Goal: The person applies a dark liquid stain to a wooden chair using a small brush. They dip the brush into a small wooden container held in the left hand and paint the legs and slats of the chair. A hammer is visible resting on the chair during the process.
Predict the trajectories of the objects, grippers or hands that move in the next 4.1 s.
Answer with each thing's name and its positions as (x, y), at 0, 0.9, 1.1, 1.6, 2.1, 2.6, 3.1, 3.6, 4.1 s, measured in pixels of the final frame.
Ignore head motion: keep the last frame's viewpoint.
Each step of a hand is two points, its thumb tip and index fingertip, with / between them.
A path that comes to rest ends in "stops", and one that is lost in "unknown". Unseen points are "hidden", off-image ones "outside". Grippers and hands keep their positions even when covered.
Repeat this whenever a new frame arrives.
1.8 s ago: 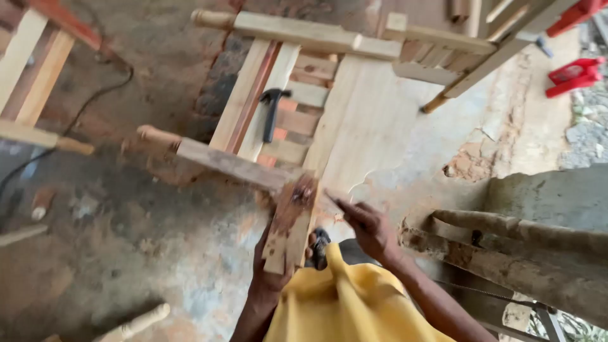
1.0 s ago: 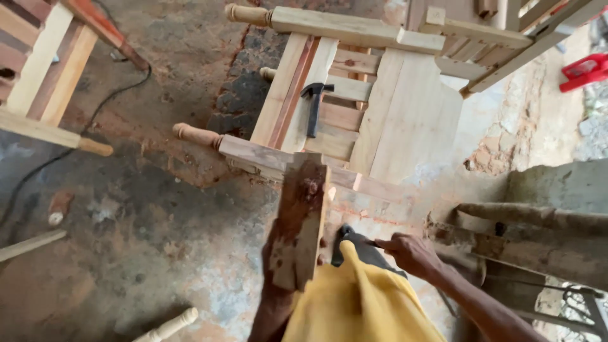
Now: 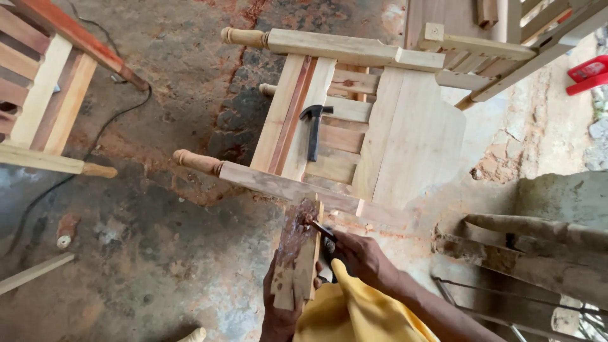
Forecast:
small wooden board with brown paste: (297, 252) (268, 202) (267, 186) (261, 173) (265, 173) (272, 181) (325, 207) (332, 193) (322, 180)
dark-handled chisel: (350, 250) (372, 231) (365, 239) (359, 256) (347, 246) (355, 240) (409, 202) (406, 188) (395, 175)
left hand: (296, 277)/(293, 247) (249, 199)/(274, 194) (246, 181)/(271, 179) (245, 167)/(269, 170) (249, 169)/(272, 172) (254, 177)/(278, 178) (304, 201)/(325, 197) (314, 193)/(327, 187) (304, 181)/(319, 176)
right hand: (339, 251)/(333, 241) (362, 215)/(366, 224) (356, 222)/(359, 235) (354, 241)/(351, 255) (351, 236)/(354, 230) (361, 226)/(364, 217) (397, 201)/(391, 187) (388, 184)/(369, 172) (374, 173)/(357, 169)

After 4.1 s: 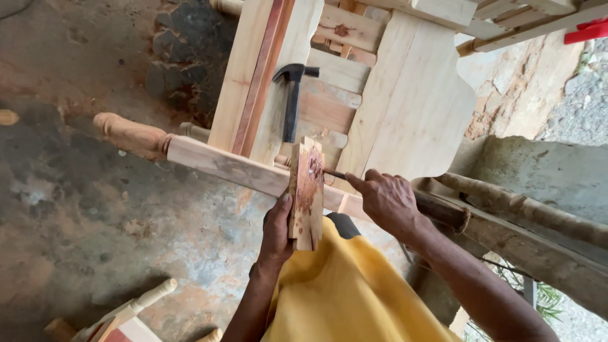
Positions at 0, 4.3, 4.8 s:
small wooden board with brown paste: (307, 194) (265, 182) (246, 186)
dark-handled chisel: (395, 197) (372, 70) (311, 107)
left hand: (285, 198)/(303, 186) (249, 207)/(272, 196) (230, 199)/(245, 176)
right hand: (371, 191)/(350, 179) (362, 70)/(354, 64) (294, 126)/(307, 88)

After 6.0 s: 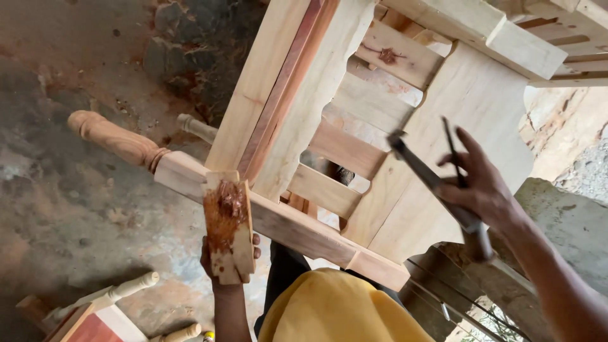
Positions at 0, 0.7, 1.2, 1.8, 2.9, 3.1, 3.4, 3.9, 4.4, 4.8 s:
small wooden board with brown paste: (229, 227) (254, 198) (257, 202) (261, 200) (262, 200) (260, 201) (264, 202) (273, 192) stops
dark-handled chisel: (463, 186) (429, 241) (394, 246) (365, 177) (365, 171) (365, 172) (370, 171) (352, 192) (352, 195) (375, 183)
black claw hammer: (432, 182) (448, 198) (450, 187) stops
left hand: (201, 238)/(230, 213) (229, 209)/(259, 194) (233, 210)/(261, 192) (236, 208)/(264, 192) (239, 206)/(267, 192) (237, 207)/(267, 193) (240, 206)/(267, 193) (252, 199)/(268, 187) (255, 198)/(272, 186) (250, 202)/(268, 189)
right hand: (440, 189)/(462, 129) (418, 215)/(402, 199) (391, 195)/(364, 192) (345, 166)/(333, 152) (348, 167)/(330, 149) (345, 166)/(329, 148) (349, 161)/(332, 144) (334, 181)/(307, 173) (330, 185)/(307, 175) (348, 175)/(334, 161)

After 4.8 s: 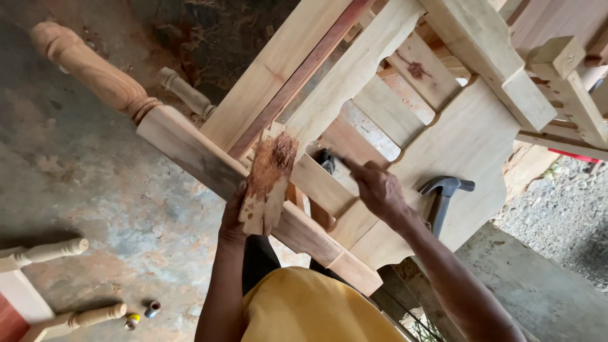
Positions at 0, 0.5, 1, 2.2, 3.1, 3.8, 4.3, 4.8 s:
small wooden board with brown paste: (269, 180) (267, 176) (268, 175) (265, 179) (307, 183) (308, 188) (313, 184) (305, 179)
dark-handled chisel: (380, 190) (368, 171) (366, 172) (395, 154) (385, 197) (402, 195) (393, 195) (419, 203)
left hand: (243, 182)/(263, 172) (240, 180)/(260, 171) (240, 179)/(264, 170) (239, 180)/(268, 178) (282, 183)/(316, 177) (279, 192)/(303, 178) (283, 183)/(319, 176) (276, 179)/(304, 169)
right hand: (354, 176)/(344, 159) (350, 157)/(338, 142) (348, 159)/(336, 141) (383, 143)/(369, 128) (366, 183)/(356, 164) (382, 182)/(383, 161) (377, 187)/(365, 168) (396, 195)/(390, 173)

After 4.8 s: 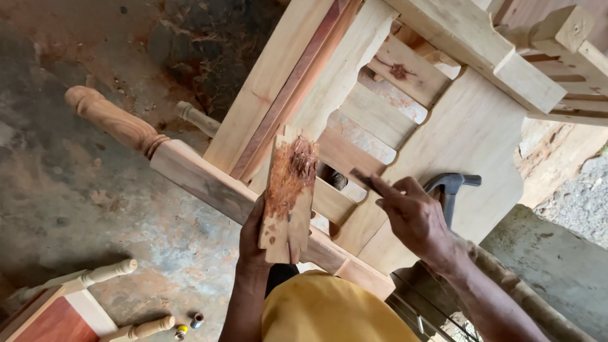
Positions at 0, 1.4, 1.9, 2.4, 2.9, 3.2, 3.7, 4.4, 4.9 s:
small wooden board with brown paste: (289, 195) (257, 206) (261, 208) (262, 210) (265, 208) stops
dark-handled chisel: (404, 207) (406, 124) (402, 120) (401, 120) (401, 123) (410, 125) (405, 119) (401, 137) (388, 136)
left hand: (260, 198)/(289, 185) (235, 210)/(262, 198) (237, 209)/(266, 200) (238, 209)/(267, 201) (241, 208)/(272, 203) stops
right hand: (381, 201)/(371, 180) (385, 110)/(372, 96) (382, 107)/(367, 93) (381, 107)/(367, 92) (381, 111)/(368, 95) (383, 110)/(372, 97) (382, 105)/(370, 92) (378, 118)/(362, 113) (372, 125)/(354, 115)

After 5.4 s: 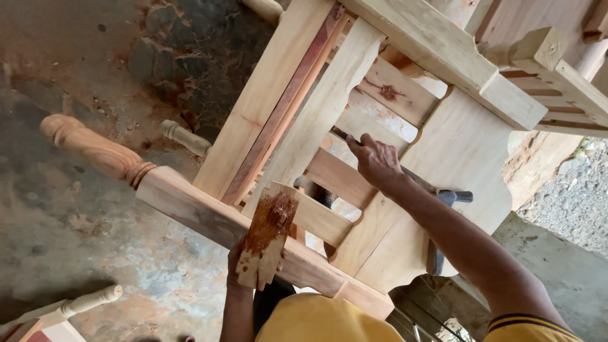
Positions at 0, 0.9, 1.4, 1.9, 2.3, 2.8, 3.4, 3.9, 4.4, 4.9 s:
dark-handled chisel: (383, 160) (371, 180) (370, 168) (386, 155) (379, 158) (373, 162) (389, 155) (395, 158) (396, 161) (382, 163)

